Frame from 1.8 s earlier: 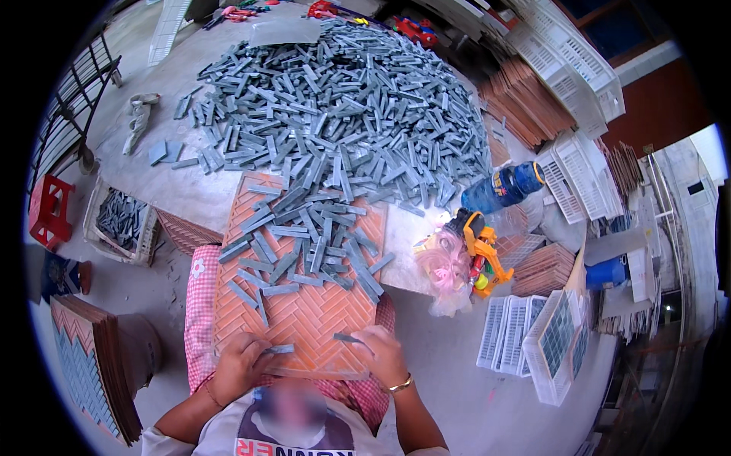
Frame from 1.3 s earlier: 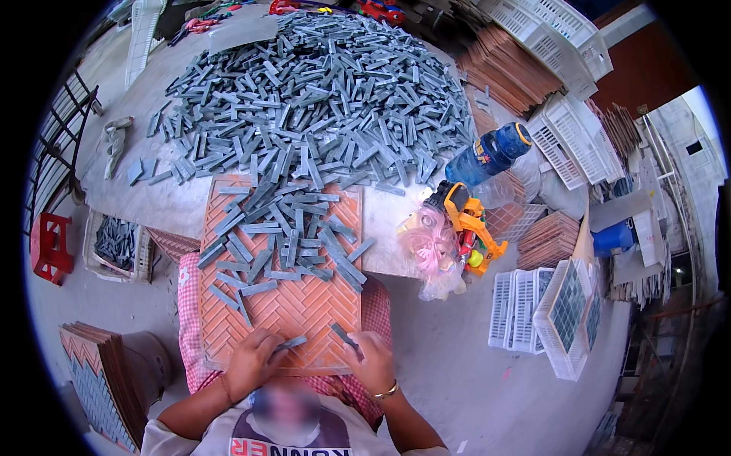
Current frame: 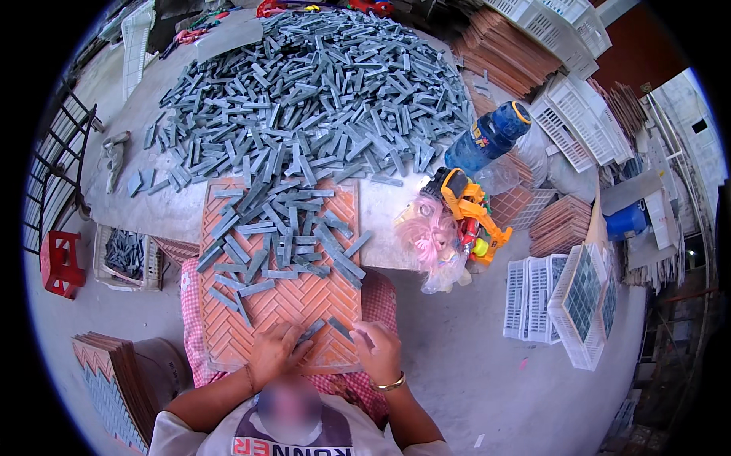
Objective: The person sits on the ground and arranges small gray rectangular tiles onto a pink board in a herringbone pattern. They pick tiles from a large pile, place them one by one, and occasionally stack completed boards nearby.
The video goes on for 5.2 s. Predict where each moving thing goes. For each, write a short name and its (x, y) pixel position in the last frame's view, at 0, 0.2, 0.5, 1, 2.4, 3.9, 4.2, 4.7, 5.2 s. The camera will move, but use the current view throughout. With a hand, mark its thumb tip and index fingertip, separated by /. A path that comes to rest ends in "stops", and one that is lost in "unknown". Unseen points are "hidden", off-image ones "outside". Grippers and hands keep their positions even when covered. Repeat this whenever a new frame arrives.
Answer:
gray rectangular tile: hidden hidden hidden hidden (316, 273) (319, 316) (319, 315) (318, 313) (314, 317)
gray rectangular tile: (347, 275) (347, 275) (347, 275) (347, 275) (349, 271) (340, 319) stops
left hand: (308, 346)/(303, 331) (308, 344)/(304, 329) (306, 344)/(308, 335) (306, 348)/(306, 329) (307, 276)/(314, 261) (316, 339)/(314, 312) (310, 338)/(314, 308) (312, 340)/(315, 319) (309, 278)/(313, 265)
right hand: (355, 333)/(357, 325) (350, 334)/(353, 325) (328, 341)/(324, 325) (326, 327)/(322, 313) (361, 286)/(366, 278) (356, 325)/(357, 318) (352, 326)/(352, 316) (357, 327)/(357, 320) (362, 289)/(364, 279)

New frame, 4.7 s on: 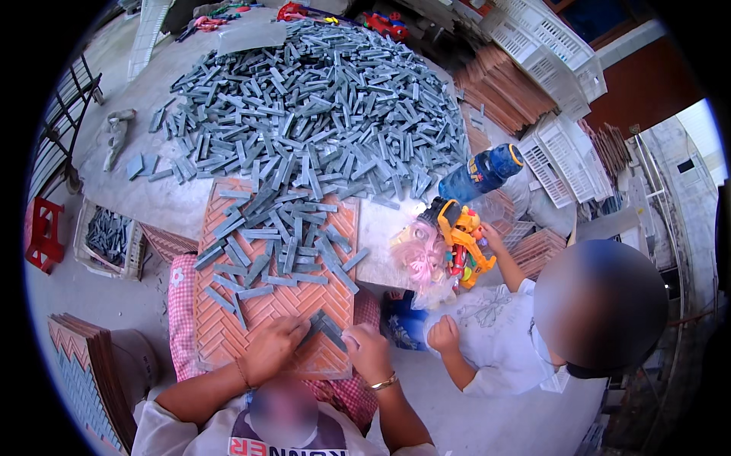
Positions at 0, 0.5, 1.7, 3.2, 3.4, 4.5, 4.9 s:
gray rectangular tile: (310, 278) (317, 281) (309, 313) stops
gray rectangular tile: (345, 279) (351, 289) (334, 318) stops
gray rectangular tile: hidden hidden (305, 268) (313, 284) (300, 307) (308, 303) (312, 299)
gray rectangular tile: (355, 260) (355, 260) (355, 260) (340, 312) (340, 309) stops
left hand: (302, 347)/(307, 326) (304, 287)/(309, 275) (294, 329)/(298, 313) (303, 291)/(302, 282) (294, 313)/(296, 302) (299, 317)/(302, 301) (293, 314)/(299, 299)
right hand: (345, 338)/(346, 330) (352, 302)/(354, 293) (344, 326)/(343, 318) (346, 322)/(349, 310) (349, 321)/(351, 309) (340, 316)/(343, 306) (346, 314)/(346, 305)

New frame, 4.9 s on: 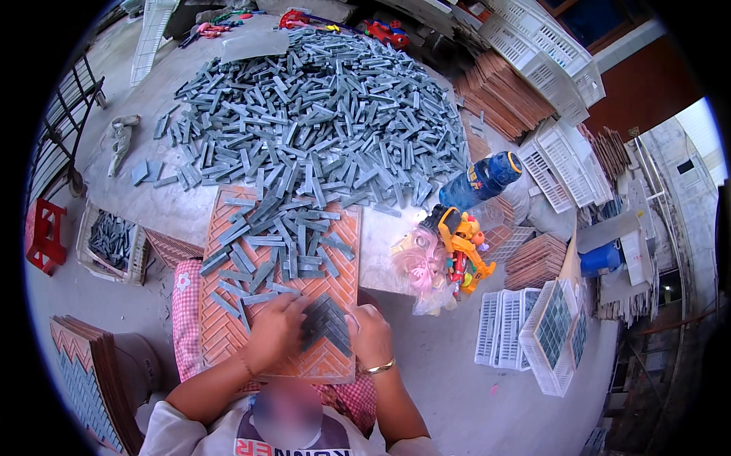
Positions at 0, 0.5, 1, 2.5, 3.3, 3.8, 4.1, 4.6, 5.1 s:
gray rectangular tile: (259, 299) (266, 297) (269, 321) (268, 338) stops
gray rectangular tile: (284, 290) (286, 291) (306, 326) (290, 343) stops
gray rectangular tile: hidden hidden hidden (267, 286) (267, 286) (267, 286) (279, 294) (298, 315) hidden
left hand: (297, 319)/(303, 304) (258, 311)/(258, 299) (252, 330)/(253, 318) (265, 354)/(258, 343) (261, 358)/(261, 343) (256, 352)/(253, 333) (254, 331)/(248, 308) (242, 339)/(237, 320) (248, 341)/(242, 321)
right hand: (348, 319)/(349, 310) (304, 301)/(305, 291) (317, 334)/(315, 320) (303, 345)/(302, 330) (284, 327)/(279, 319) (281, 297)/(276, 281) (284, 302)/(284, 288) (299, 321)/(305, 310) (275, 282)/(269, 274)

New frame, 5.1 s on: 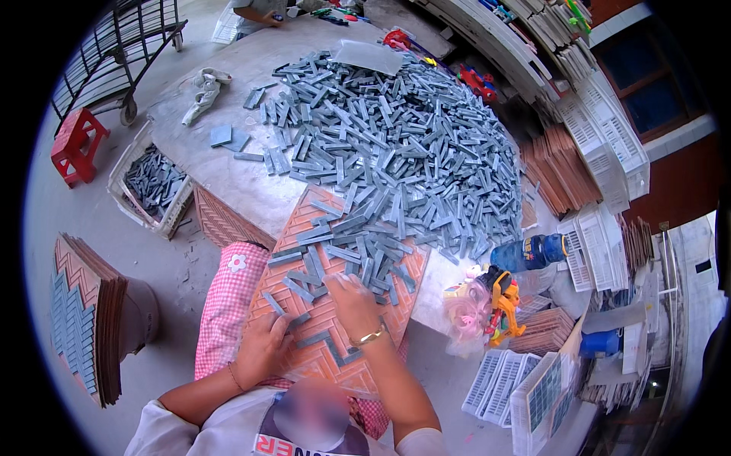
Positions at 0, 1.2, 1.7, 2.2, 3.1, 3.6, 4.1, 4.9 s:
gray rectangular tile: (297, 321) (311, 332) stops
gray rectangular tile: (323, 290) (334, 340) (334, 338) (337, 345) (337, 345) (337, 345) hidden hidden
left hand: (288, 339)/(290, 319) (297, 349)/(301, 332) (306, 347)/(308, 330) (301, 346)/(307, 329) (270, 322)/(275, 314) (274, 310)/(277, 303) (267, 303)/(266, 297) (276, 327)/(283, 315)
right hand: (333, 291)/(329, 283) (340, 349)/(341, 342) (330, 338)/(335, 325) (347, 331)/(354, 324) (338, 339)/(345, 327) (338, 336)/(345, 331) (319, 297)/(327, 294) (321, 324)/(316, 323)

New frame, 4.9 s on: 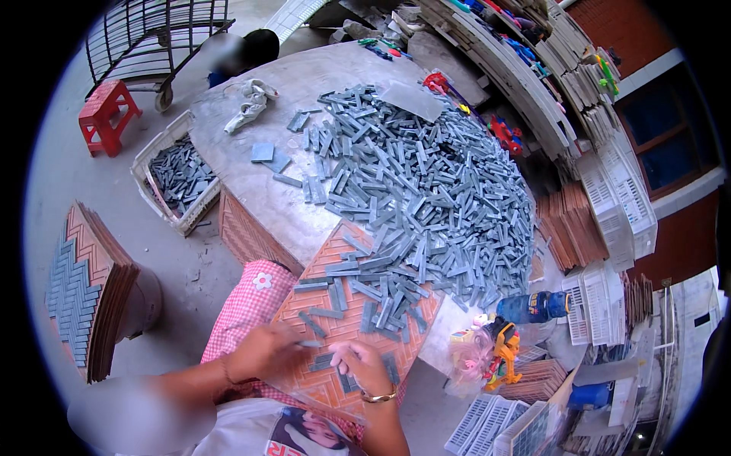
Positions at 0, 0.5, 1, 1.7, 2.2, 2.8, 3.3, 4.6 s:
gray rectangular tile: (368, 317) (381, 314) (333, 339) (332, 347) (334, 347) (332, 349) (332, 349) hidden
gray rectangular tile: hidden hidden hidden hidden hidden hidden (343, 270) (317, 339)
gray rectangular tile: hidden hidden hidden hidden hidden hidden (377, 317) (351, 348)
left hand: (291, 347)/(300, 337) (217, 214)/(221, 197) (331, 349)/(332, 346) (311, 354)/(319, 343) (318, 365)/(323, 347) (307, 312)/(315, 300) (333, 278)/(334, 268) (306, 343)/(315, 337)
right hand: (336, 351)/(329, 349) (375, 326)/(382, 327) (325, 359)/(335, 348) (344, 343)/(346, 334) (349, 329)/(352, 319) (360, 297)/(365, 288) (368, 321)/(379, 316) (360, 354)/(362, 349)

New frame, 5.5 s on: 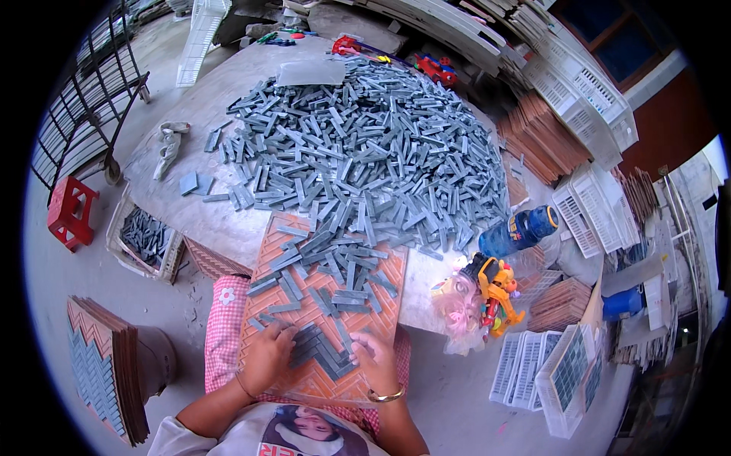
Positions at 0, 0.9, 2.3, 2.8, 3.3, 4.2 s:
gray rectangular tile: hidden hidden hidden (286, 308) (293, 312) (308, 320)
left hand: (293, 348)/(295, 332) (292, 343)/(296, 332) (300, 324)/(301, 318) (281, 340)/(283, 335) (320, 307)/(321, 294) (294, 331)/(292, 320)
right hand: (352, 346)/(350, 334) (355, 349)/(354, 338) (358, 340)/(362, 326) (339, 345)/(343, 337) (343, 319)/(347, 307) (360, 316)/(359, 308)

